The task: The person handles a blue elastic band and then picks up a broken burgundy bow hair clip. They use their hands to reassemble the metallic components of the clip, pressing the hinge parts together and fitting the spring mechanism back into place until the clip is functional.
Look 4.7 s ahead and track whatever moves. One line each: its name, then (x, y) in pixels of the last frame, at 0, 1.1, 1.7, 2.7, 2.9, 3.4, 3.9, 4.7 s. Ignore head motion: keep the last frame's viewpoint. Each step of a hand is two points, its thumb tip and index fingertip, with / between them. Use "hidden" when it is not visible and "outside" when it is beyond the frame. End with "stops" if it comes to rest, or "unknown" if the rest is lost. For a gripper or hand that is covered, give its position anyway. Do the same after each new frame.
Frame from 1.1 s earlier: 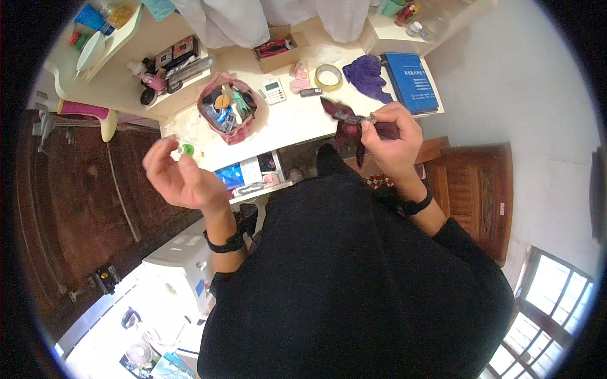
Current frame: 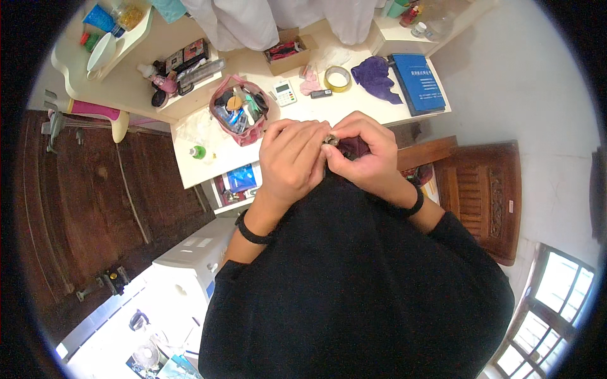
burgundy bow hair clip: (340, 146) (328, 149) (330, 147) (334, 141) (332, 146) (337, 143) (358, 125) (342, 146)
left hand: (324, 143)/(327, 126) (322, 153)/(287, 109) (325, 148)/(328, 130) (331, 145)/(302, 106) (332, 142)/(323, 107) (332, 141)/(339, 119) (282, 137)/(249, 94) (331, 149)/(333, 130)
right hand: (326, 149)/(336, 134) (336, 150)/(348, 137) (327, 148)/(337, 135) (343, 141)/(357, 129) (335, 144)/(348, 133) (334, 144)/(347, 131) (370, 124)/(384, 117) (333, 149)/(343, 136)

